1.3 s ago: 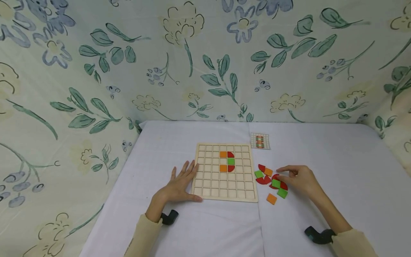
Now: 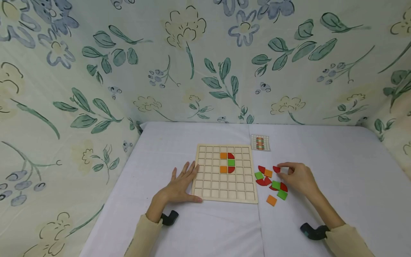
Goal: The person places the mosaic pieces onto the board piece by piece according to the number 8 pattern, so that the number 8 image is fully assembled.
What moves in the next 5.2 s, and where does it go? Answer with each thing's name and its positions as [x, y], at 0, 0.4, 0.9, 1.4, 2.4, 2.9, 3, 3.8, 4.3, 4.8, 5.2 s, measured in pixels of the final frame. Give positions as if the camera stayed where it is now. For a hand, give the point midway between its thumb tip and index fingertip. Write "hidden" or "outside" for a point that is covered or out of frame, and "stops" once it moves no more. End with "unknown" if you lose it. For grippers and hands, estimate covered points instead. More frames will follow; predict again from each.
red quarter-circle mosaic piece: [276, 169] [277, 169] [263, 164] [233, 167] [218, 169] stops
right hand: [283, 172] [285, 172] [270, 168] [238, 169] [223, 171] [222, 171] [221, 171] [221, 170] [223, 169] [247, 169] [269, 172]

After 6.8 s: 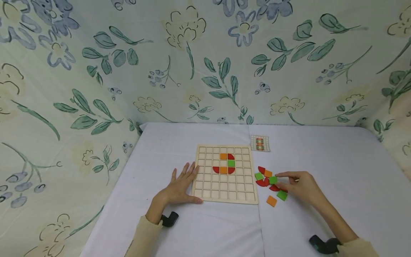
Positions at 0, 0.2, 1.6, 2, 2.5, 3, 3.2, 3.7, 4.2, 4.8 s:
green square mosaic piece: [273, 180] [268, 177] [221, 162] [217, 162] stops
right hand: [280, 182] [275, 179] [225, 161] [222, 162] [222, 163] [222, 162] [226, 161] [259, 164] [279, 174] [278, 186]

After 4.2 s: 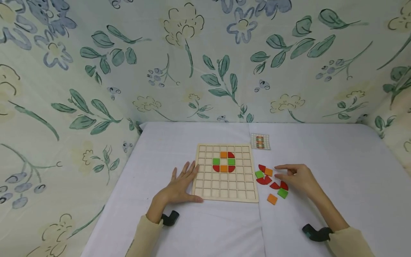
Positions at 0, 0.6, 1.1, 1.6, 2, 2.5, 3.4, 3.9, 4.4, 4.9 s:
red quarter-circle mosaic piece: [275, 186] [275, 185] [277, 177] [278, 175] [278, 174] [280, 174] [278, 171] [249, 160] [224, 154] [218, 154]
right hand: [280, 173] [278, 185] [282, 180] [283, 179] [281, 176] [284, 176] [285, 172] [256, 162] [230, 156] [223, 155]

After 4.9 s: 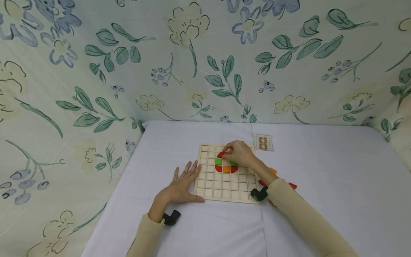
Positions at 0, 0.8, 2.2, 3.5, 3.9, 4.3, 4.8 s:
red quarter-circle mosaic piece: [293, 186] [293, 186] [293, 186] [287, 182] [288, 182] [288, 183] [286, 180]
right hand: [226, 155] [224, 155] [302, 189] [289, 184] [290, 185] [294, 187] [291, 183]

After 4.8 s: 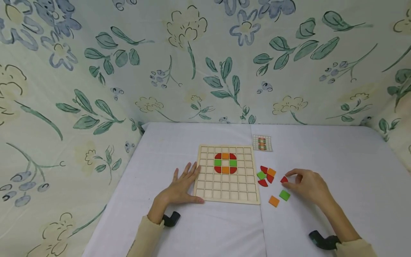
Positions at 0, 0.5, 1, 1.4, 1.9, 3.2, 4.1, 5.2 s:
red quarter-circle mosaic piece: [284, 180] [284, 179] [284, 178] [269, 174] [239, 176] [233, 178] stops
right hand: [290, 183] [290, 182] [287, 182] [271, 178] [242, 179] [237, 180] [244, 178] [278, 174]

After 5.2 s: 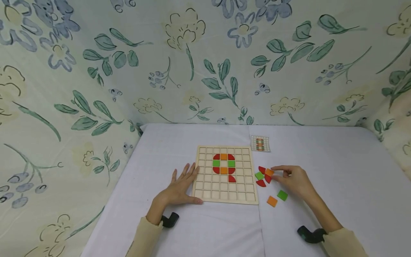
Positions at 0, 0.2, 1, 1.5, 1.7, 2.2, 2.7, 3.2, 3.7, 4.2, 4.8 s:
orange square mosaic piece: [269, 172] [270, 172] [272, 171] [270, 169] [262, 170] [239, 174] [227, 177] [225, 178] stops
right hand: [276, 175] [276, 175] [279, 174] [277, 172] [268, 172] [245, 176] [232, 179] [230, 180] [229, 180] [251, 175] [273, 178]

